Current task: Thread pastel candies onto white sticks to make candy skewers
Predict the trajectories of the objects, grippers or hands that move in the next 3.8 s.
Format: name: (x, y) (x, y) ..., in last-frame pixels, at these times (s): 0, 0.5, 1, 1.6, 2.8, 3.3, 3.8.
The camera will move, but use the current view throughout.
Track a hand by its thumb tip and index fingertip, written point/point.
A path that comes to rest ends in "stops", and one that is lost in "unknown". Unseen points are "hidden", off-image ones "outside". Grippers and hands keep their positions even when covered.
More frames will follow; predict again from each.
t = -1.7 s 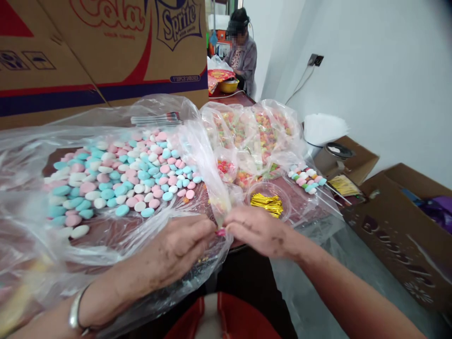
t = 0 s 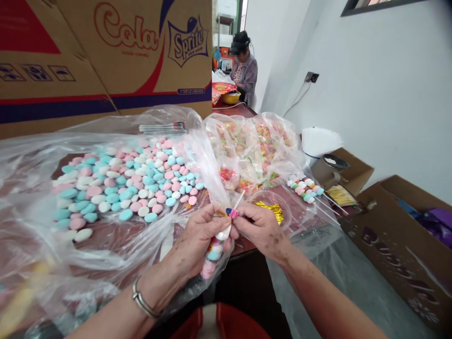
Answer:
candy skewer in printed wrapper: (215, 248) (196, 259) hidden hidden (220, 241) (213, 226) (203, 224)
left hand: (232, 219)/(229, 222) (225, 248)/(238, 240) (222, 243)/(226, 244) (214, 223)/(223, 221) (209, 204)/(204, 216) (204, 223)/(206, 229) (192, 218)/(193, 222)
right hand: (235, 218)/(236, 231) (231, 246)/(221, 243) (233, 230)/(227, 240) (225, 212)/(224, 218) (213, 215)/(213, 223) (215, 215)/(212, 221) (214, 211)/(213, 217)

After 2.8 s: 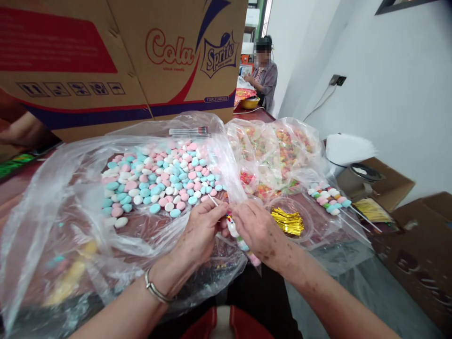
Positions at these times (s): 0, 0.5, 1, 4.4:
candy skewer in printed wrapper: (241, 241) (235, 226) (226, 222) hidden
left hand: (233, 204)/(227, 215) (227, 222)/(229, 228) (217, 216)/(217, 220) unknown
right hand: (235, 215)/(233, 223) (238, 215)/(234, 221) (236, 212)/(235, 217) (253, 161)/(248, 164)

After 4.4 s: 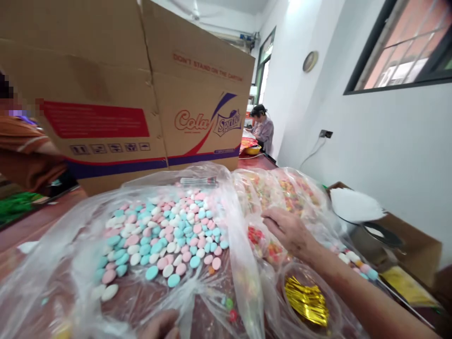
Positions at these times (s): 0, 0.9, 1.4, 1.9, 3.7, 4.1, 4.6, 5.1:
stack of printed wrappers: (198, 181) (195, 185) (200, 186) (206, 184) (208, 187) stops
right hand: (265, 220)/(260, 222) (208, 191)/(205, 186) (211, 194)/(206, 183) (215, 189)/(208, 174) (208, 188)/(205, 185) (206, 188)/(207, 186) (197, 190)/(205, 187) (212, 185)/(210, 183)

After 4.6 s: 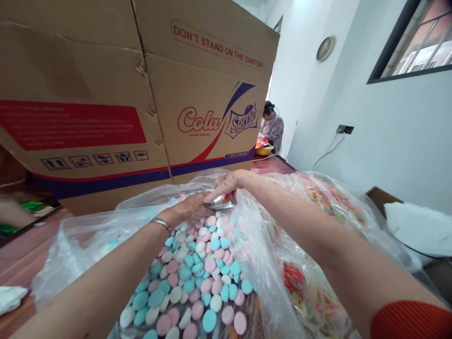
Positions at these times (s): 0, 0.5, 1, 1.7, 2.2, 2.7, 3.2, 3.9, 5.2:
stack of printed wrappers: (222, 201) (224, 200) (226, 198) (227, 199) (258, 200) outside outside outside outside
left hand: (212, 212)/(217, 202) (214, 214)/(213, 202) (214, 213)/(214, 200) (216, 208)/(215, 201) (217, 205)/(216, 196) (188, 221)/(199, 217) outside outside outside
right hand: (209, 207)/(218, 202) (227, 198)/(224, 196) (224, 190)/(226, 189) (230, 198)/(230, 195) (275, 201)/(266, 191) outside outside outside outside

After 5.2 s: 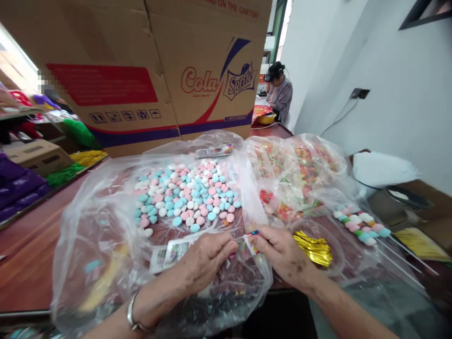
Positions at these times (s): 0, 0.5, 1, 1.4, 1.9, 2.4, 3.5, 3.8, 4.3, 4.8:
printed clear wrapper: (246, 245) (266, 246) (267, 252) (259, 253) (261, 260) (257, 269) outside outside (261, 331) (275, 323)
pastel candy skewer: hidden (371, 222) (370, 223) (323, 249) (301, 264) (285, 264) (295, 308) (291, 324) (286, 316) (284, 320)
left hand: (236, 242)/(222, 261) (254, 248)/(256, 261) (258, 247)/(259, 256) (248, 250)/(244, 263) (251, 252)/(239, 269) (264, 287)/(253, 287) outside/(293, 319) outside outside outside/(286, 325)
right hand: (252, 237)/(261, 252) (318, 226)/(306, 229) (414, 260)/(401, 258) (383, 275)/(364, 262) (355, 274)/(337, 268) (328, 262)/(321, 266) (322, 279)/(334, 299) (319, 290)/(331, 311) (318, 289)/(328, 308) (287, 308)/(299, 316)

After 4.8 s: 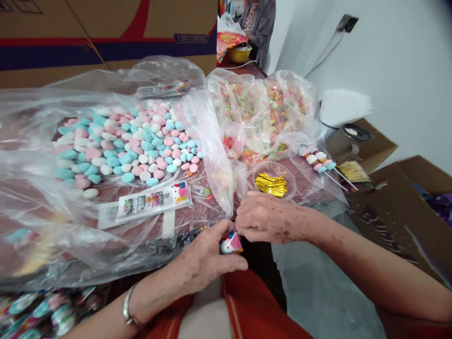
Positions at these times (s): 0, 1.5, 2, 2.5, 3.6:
printed clear wrapper: (227, 246) (198, 266) (197, 257) hidden (212, 225)
pastel candy skewer: (230, 242) (203, 256) (203, 249) hidden (215, 220)
left hand: (248, 261)/(237, 245) (225, 226)/(231, 238) (227, 225)/(221, 242) (231, 234)/(240, 240) (227, 202)/(222, 213)
right hand: (238, 233)/(248, 237) (225, 225)/(220, 227) (240, 217)/(230, 211) (240, 232)/(252, 243) (275, 175)/(268, 176)

